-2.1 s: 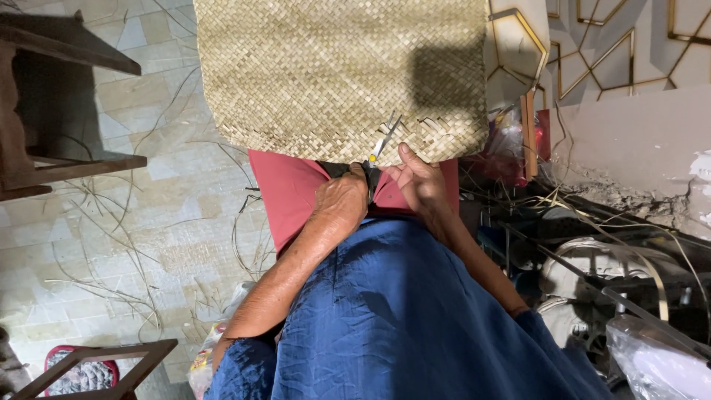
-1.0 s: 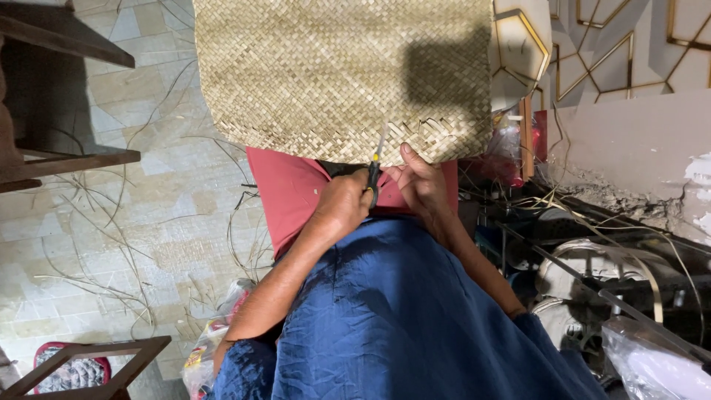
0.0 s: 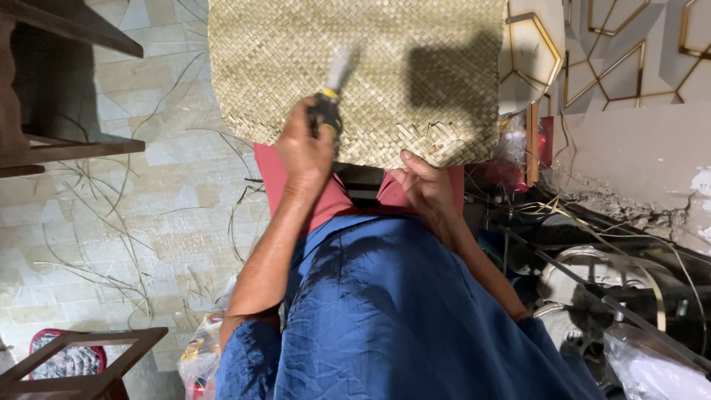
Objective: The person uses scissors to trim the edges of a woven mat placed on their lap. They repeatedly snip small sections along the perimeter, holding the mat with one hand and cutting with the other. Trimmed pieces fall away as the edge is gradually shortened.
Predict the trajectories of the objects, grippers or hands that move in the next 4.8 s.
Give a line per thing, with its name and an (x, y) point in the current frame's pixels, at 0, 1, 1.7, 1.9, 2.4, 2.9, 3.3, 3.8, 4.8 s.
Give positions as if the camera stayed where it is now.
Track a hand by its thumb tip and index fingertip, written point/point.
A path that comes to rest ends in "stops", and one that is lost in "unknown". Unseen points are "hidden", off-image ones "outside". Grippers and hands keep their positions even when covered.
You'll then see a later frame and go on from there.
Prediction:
black and yellow scissors: (330, 94) (401, 135) (379, 93) (376, 129) (376, 128) (379, 125) (378, 124) (374, 126) (387, 117)
woven straw mat: (357, 78) (348, 74) (351, 70) (350, 68) (356, 67) stops
left hand: (327, 123)/(318, 103) (384, 159)/(390, 131) (384, 136)/(382, 96) (348, 152)/(365, 116) (343, 125)/(365, 106) (344, 119)/(368, 101) (344, 118)/(366, 99) (339, 121)/(363, 104) (352, 102)/(375, 92)
right hand: (410, 162)/(410, 149) (434, 157)/(427, 154) (411, 173)/(418, 163) (427, 153)/(424, 158) (453, 147)/(427, 157) (456, 147)/(434, 158) (458, 137)/(432, 159) (448, 143)/(431, 152) (446, 140)/(428, 149)

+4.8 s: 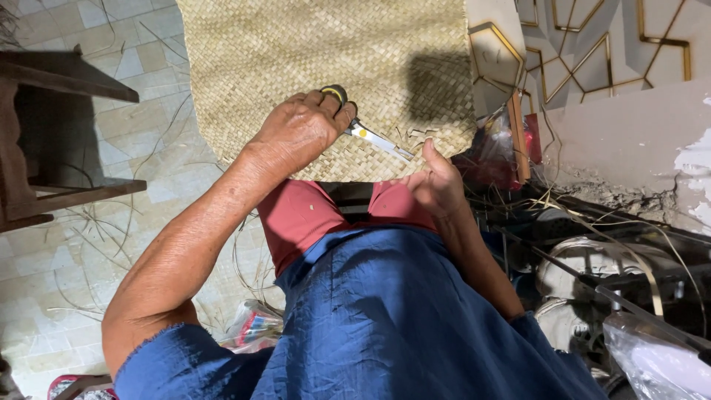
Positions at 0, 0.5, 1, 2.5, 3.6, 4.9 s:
left hand: (327, 123)/(348, 111) (331, 123)/(349, 109) (322, 130)/(342, 111) (335, 130)/(353, 114) (323, 139)/(344, 121) (333, 126)/(347, 114)
right hand: (421, 148)/(406, 158) (422, 150)/(407, 158) (444, 137)/(404, 166) (434, 150)/(429, 152) (443, 145)/(430, 162) (437, 141)/(431, 167)

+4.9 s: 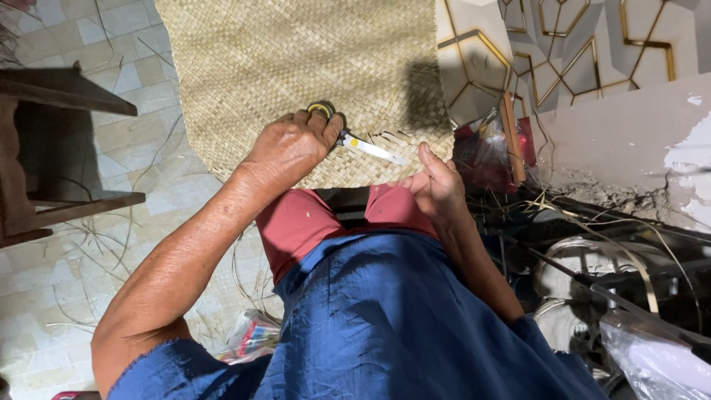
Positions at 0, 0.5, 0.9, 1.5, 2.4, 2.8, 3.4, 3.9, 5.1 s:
black and yellow scissors: (354, 143) (350, 148) (347, 148) (361, 145) (343, 136) (293, 159) (366, 123) (329, 109) (327, 187)
left hand: (320, 134)/(333, 121) (315, 152)/(331, 132) (310, 152)/(329, 132) (322, 143)/(342, 125) (318, 151)/(331, 128) (314, 178)/(306, 159) (364, 151)/(357, 127) (331, 136)/(325, 116) (328, 222)/(317, 199)
right hand: (423, 146)/(419, 171) (436, 144)/(433, 164) (430, 147)/(419, 162) (427, 149)/(413, 155) (431, 150)/(419, 158) (437, 151)/(418, 158) (385, 174)/(393, 148) (388, 158)/(390, 153) (391, 160)/(384, 152)

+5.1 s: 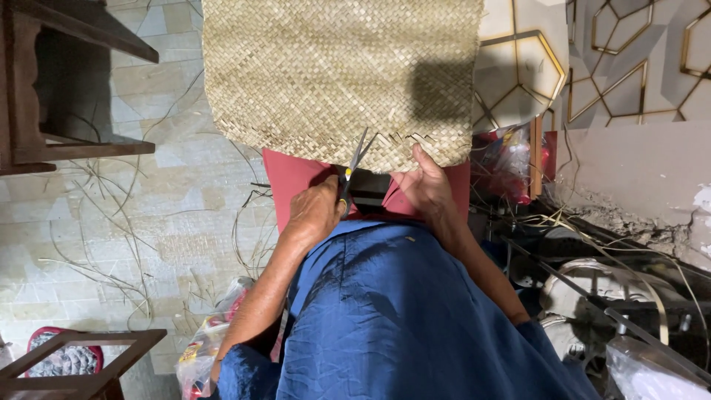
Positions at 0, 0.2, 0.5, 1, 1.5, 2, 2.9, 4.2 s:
black and yellow scissors: (349, 172) (348, 171) (354, 170) (362, 170) (372, 170) (369, 167) (368, 166) (377, 167)
left hand: (344, 208)/(336, 183) (341, 205)/(333, 185) (341, 202)/(336, 178) (346, 201)/(345, 176) (355, 200)/(353, 179) (351, 196)/(352, 174) (348, 187)/(352, 165) (371, 199)/(363, 178)
right hand: (417, 155)/(411, 146) (418, 151)/(411, 144) (421, 151)/(416, 144) (419, 151)/(419, 141) (420, 149)/(424, 137) (425, 150)/(431, 138) (416, 143)/(422, 132) (410, 136)/(429, 120)

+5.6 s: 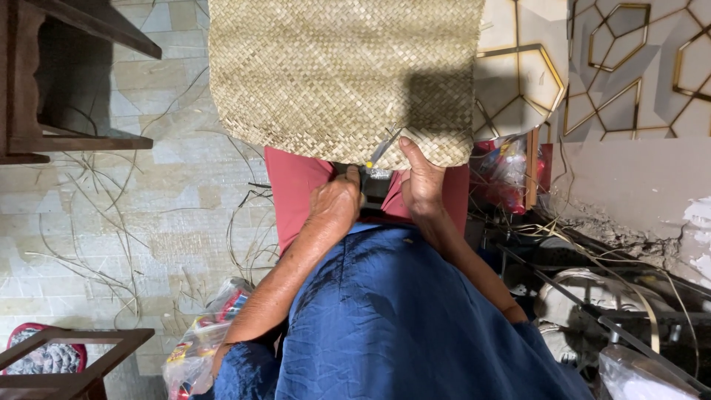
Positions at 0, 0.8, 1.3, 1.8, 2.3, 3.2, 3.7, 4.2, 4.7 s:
black and yellow scissors: (369, 166) (364, 164) (367, 165) (368, 163) (368, 161) (342, 151) (346, 150) (344, 144) (330, 144)
woven straw mat: (342, 79) (343, 80) (343, 80) (343, 74) (340, 70) (340, 72) (352, 57) (360, 19) (341, 63)
left hand: (357, 199)/(354, 171) (345, 200)/(348, 171) (348, 206)/(350, 173) (350, 207)/(352, 176) (352, 196)/(356, 174) (363, 182)/(351, 164) (361, 171)/(352, 160) (351, 165)/(340, 146) (358, 162)/(340, 148)
right hand: (404, 136)/(431, 119) (405, 138)/(431, 120) (402, 136)/(433, 118) (406, 132)/(431, 114) (396, 142)/(411, 133) (414, 135)/(419, 128) (419, 143)/(412, 132) (424, 137)/(414, 141) (416, 143)/(414, 138)

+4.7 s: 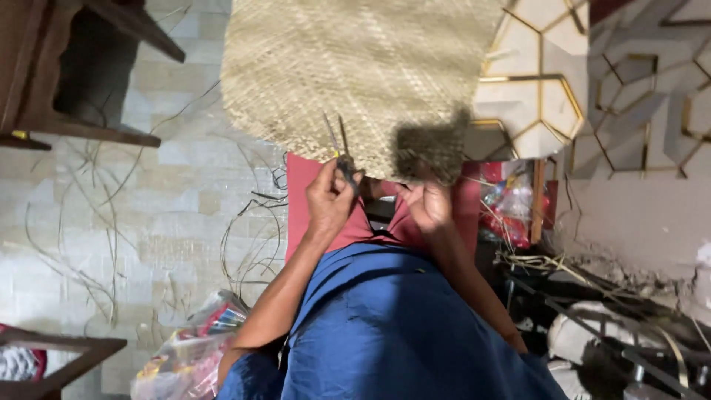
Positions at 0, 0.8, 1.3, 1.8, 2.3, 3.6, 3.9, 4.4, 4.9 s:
black and yellow scissors: (337, 154) (357, 188) (362, 182) (362, 170) (368, 168) (367, 166) (366, 164) (365, 165) (370, 169)
left hand: (362, 175)/(346, 159) (346, 218)/(341, 192) (338, 204)/(343, 183) (336, 186)/(345, 170) (337, 188)/(346, 171) (340, 182)/(348, 167) (341, 179)/(348, 162) (338, 182)/(347, 164) (337, 188)/(346, 173)
right hand: (420, 162)/(418, 157) (419, 154)/(417, 156) (413, 150)/(417, 155) (410, 148)/(420, 152) (412, 144)/(423, 148) (419, 145)/(430, 146) (420, 143)/(429, 143) (418, 140)/(427, 147) (419, 147)/(424, 149)

